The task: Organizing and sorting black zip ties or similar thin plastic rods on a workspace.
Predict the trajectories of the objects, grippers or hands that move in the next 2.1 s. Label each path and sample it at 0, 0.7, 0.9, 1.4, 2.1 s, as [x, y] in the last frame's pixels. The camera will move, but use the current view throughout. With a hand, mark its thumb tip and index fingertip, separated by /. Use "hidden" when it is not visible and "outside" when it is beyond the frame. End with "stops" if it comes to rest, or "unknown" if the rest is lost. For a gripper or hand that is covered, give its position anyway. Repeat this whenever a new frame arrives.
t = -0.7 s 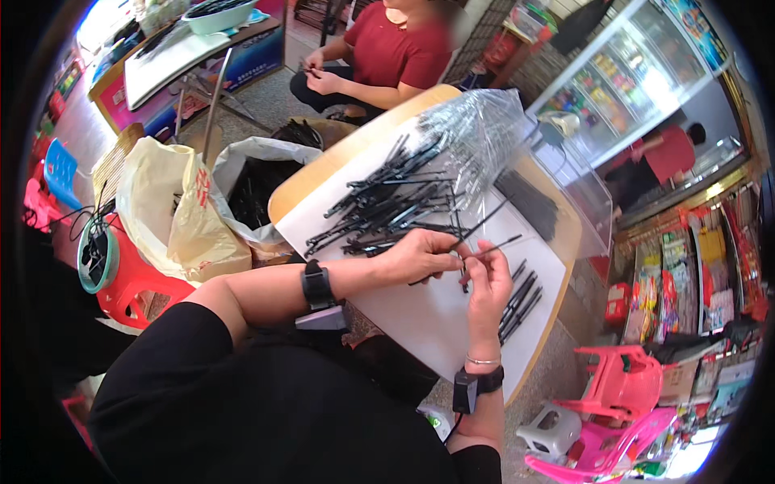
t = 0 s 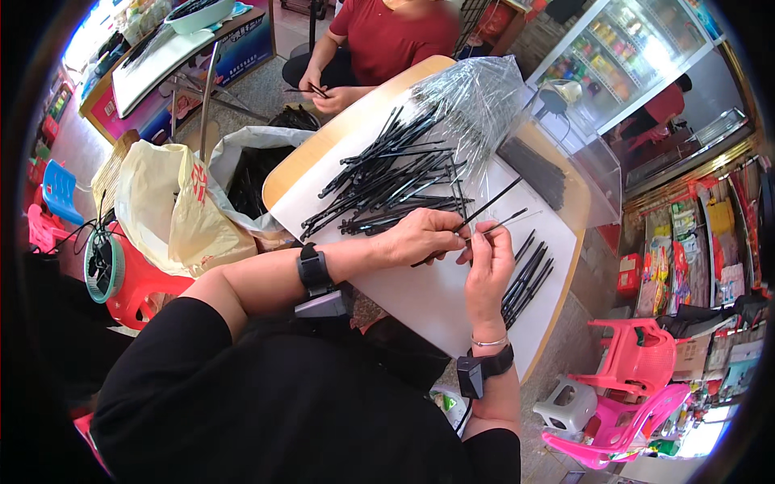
right hand: [477, 235]/[474, 233] [477, 232]/[501, 210] [474, 235]/[506, 210] [477, 233]/[499, 206] [475, 234]/[497, 208]

